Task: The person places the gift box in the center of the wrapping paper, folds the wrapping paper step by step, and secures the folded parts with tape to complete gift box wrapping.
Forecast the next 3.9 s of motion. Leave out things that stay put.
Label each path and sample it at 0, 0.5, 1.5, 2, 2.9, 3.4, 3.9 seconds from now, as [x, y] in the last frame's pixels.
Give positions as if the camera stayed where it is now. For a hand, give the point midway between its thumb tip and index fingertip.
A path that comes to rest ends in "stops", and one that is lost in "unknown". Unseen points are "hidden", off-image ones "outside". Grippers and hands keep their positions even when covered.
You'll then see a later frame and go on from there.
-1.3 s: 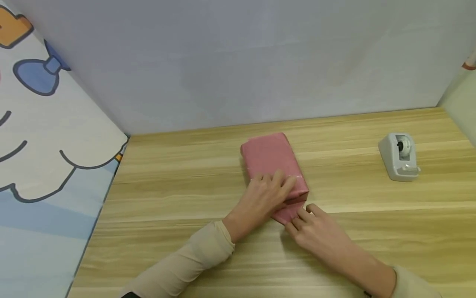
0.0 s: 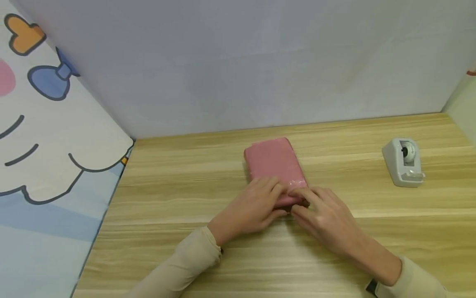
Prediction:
right hand: [286, 207] [285, 198] [285, 193] [283, 195] [394, 165] [406, 169] [403, 168]

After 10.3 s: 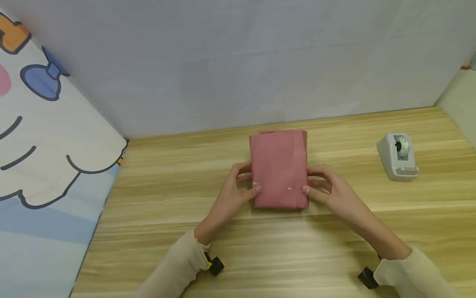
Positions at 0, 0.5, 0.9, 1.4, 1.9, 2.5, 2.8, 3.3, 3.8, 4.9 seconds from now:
gift box in pink wrapping paper: [279, 170] [284, 193] [290, 196] [288, 193] stops
left hand: [253, 173] [258, 199] [262, 196] [266, 184] [263, 181] [256, 174] [272, 200] [289, 199] [292, 198] [293, 200]
right hand: [297, 177] [305, 202] [301, 194] [296, 182] [298, 177] [302, 181] [301, 182] [302, 183] [306, 183] [313, 184]

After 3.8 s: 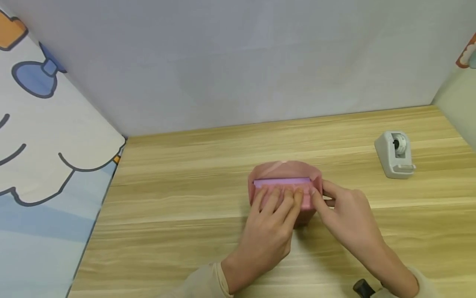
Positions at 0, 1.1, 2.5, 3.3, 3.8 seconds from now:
left hand: [289, 202] [289, 204] [283, 200] [242, 190] [258, 193]
right hand: [303, 186] [310, 188] [296, 192] [292, 193] [291, 194]

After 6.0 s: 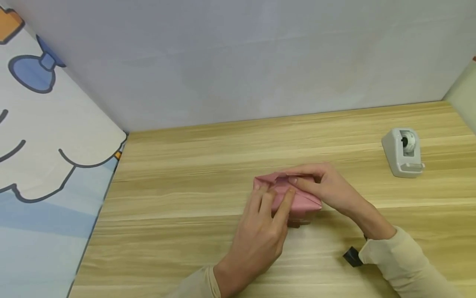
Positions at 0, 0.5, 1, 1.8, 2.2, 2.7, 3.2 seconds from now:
right hand: [279, 175] [275, 171] [267, 167] [273, 180] [279, 186] [284, 205] [288, 204]

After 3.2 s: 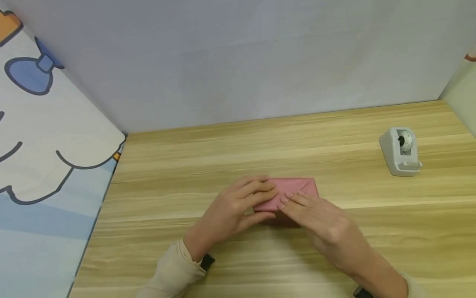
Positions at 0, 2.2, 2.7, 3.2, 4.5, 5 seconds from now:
piece of clear tape: hidden [411, 164] hidden hidden [288, 193] [279, 196]
right hand: [286, 203] [396, 167] unknown

